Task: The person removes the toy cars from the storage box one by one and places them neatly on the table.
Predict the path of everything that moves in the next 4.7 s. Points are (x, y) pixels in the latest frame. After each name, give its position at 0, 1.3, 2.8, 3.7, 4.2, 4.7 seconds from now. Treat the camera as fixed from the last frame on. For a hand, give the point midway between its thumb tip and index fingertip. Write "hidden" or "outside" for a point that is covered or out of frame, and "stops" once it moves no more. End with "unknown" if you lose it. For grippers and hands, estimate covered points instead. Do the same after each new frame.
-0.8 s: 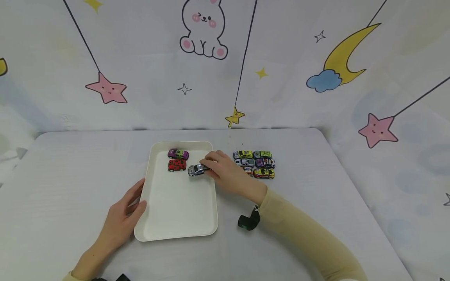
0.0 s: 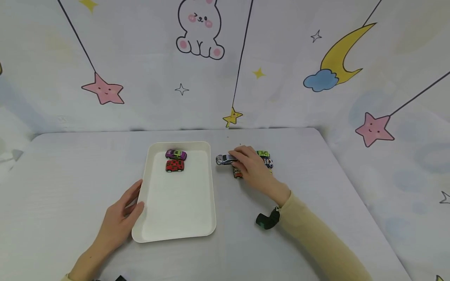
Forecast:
silver toy car: (226, 159) (268, 155) (280, 156) stops
right hand: (232, 159) (276, 154) (288, 155) (280, 154) (245, 155) (208, 156)

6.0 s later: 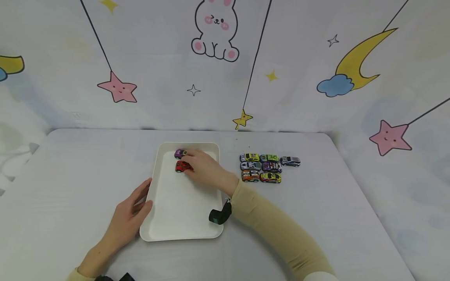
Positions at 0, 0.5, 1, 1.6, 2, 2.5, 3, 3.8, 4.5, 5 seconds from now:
red toy car: (184, 166) (185, 168) (186, 174) (196, 180) (203, 186) (205, 184) (219, 177) (267, 176) (294, 171) (293, 171)
right hand: (183, 167) (185, 169) (188, 175) (197, 183) (206, 187) (206, 186) (220, 180) (266, 178) (296, 172) (296, 171)

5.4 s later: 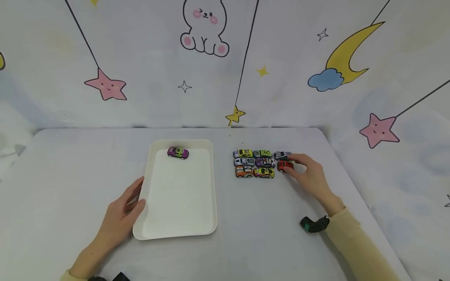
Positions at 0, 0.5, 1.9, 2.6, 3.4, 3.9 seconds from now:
purple and green toy car: (178, 152) (178, 152) (185, 158) (192, 164) (216, 162) (235, 167)
right hand: (288, 164) (236, 155) (189, 160) (196, 165) (220, 163) (238, 168)

